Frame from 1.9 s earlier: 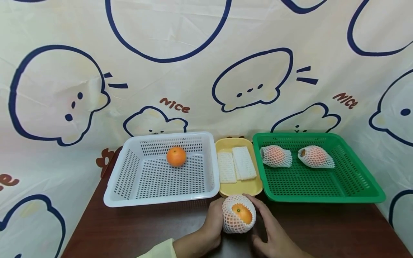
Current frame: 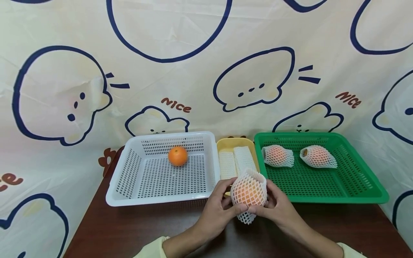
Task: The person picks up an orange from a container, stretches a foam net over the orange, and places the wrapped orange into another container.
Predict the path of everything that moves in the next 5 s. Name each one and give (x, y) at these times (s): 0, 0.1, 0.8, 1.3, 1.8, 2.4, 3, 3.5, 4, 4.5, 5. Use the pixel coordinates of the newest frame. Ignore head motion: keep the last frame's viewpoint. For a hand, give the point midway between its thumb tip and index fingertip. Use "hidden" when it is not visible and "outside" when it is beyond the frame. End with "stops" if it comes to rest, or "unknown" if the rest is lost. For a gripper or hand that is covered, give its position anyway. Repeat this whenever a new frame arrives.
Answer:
orange: (248, 192) (249, 192) (251, 192) (257, 187) (282, 167) (285, 171) (283, 173) stops
white foam net: (248, 194) (249, 194) (251, 194) (257, 190) (282, 168) (283, 171) (280, 173) stops
left hand: (239, 189) (239, 189) (240, 190) (244, 187) (266, 193) (276, 200) stops
right hand: (247, 189) (247, 189) (248, 189) (255, 183) (277, 168) (280, 173) (279, 174) stops

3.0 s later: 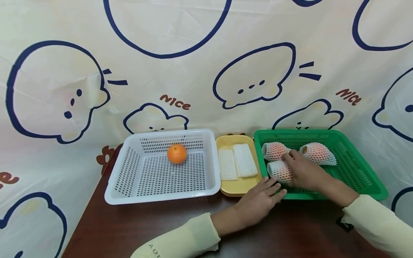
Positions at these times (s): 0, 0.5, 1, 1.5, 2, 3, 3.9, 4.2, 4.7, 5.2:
right hand: (279, 171) (275, 175) (276, 173) (276, 173) (276, 172) (278, 172) (262, 173) (240, 178) (178, 148) (170, 153)

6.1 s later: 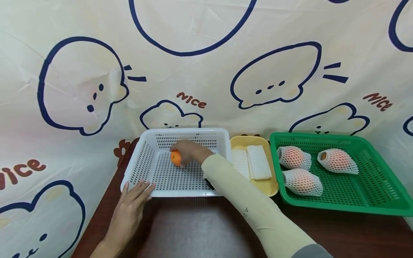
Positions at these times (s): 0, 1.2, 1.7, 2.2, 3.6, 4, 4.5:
orange: (178, 157) (223, 177) (251, 207) (253, 222) stops
left hand: (147, 190) (218, 175) (246, 205) (249, 219) (245, 221) stops
right hand: (172, 158) (218, 176) (246, 205) (249, 221) (250, 158) (250, 156) (248, 153)

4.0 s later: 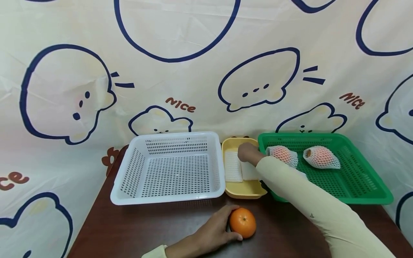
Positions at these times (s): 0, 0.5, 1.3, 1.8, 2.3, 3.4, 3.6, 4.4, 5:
white foam net: (250, 169) (248, 165) (242, 171) (244, 185) (244, 191) (253, 204) (251, 201) (243, 189) (252, 205)
left hand: (238, 222) (237, 221) (231, 186) (233, 184) (235, 187) (243, 193) (241, 187) (238, 196) (226, 195)
right hand: (240, 157) (238, 154) (237, 162) (236, 181) (236, 188) (238, 198) (238, 197) (245, 181) (250, 200)

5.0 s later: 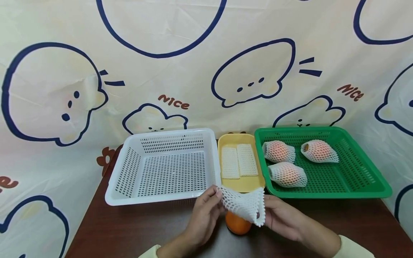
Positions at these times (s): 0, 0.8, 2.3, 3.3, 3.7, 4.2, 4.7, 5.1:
orange: (238, 221) (238, 221) (241, 214) (238, 206) (247, 198) (252, 188) (249, 188) (260, 186)
white foam net: (245, 205) (238, 221) (241, 217) (239, 211) (247, 203) (252, 192) (249, 191) (260, 189)
left hand: (220, 193) (220, 208) (225, 201) (224, 194) (228, 194) (235, 182) (237, 186) (248, 185)
right hand: (245, 198) (242, 203) (245, 193) (247, 201) (245, 196) (252, 185) (247, 185) (256, 185)

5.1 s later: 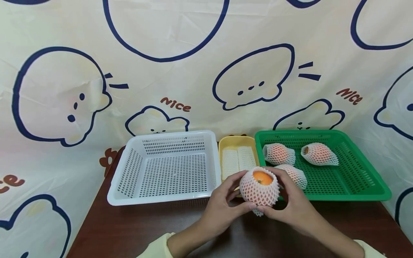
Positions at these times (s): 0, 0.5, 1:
orange: (259, 186) (302, 167) (328, 178)
white foam net: (259, 189) (303, 168) (327, 178)
left hand: (247, 186) (276, 192) (281, 199)
right hand: (256, 186) (298, 169) (320, 176)

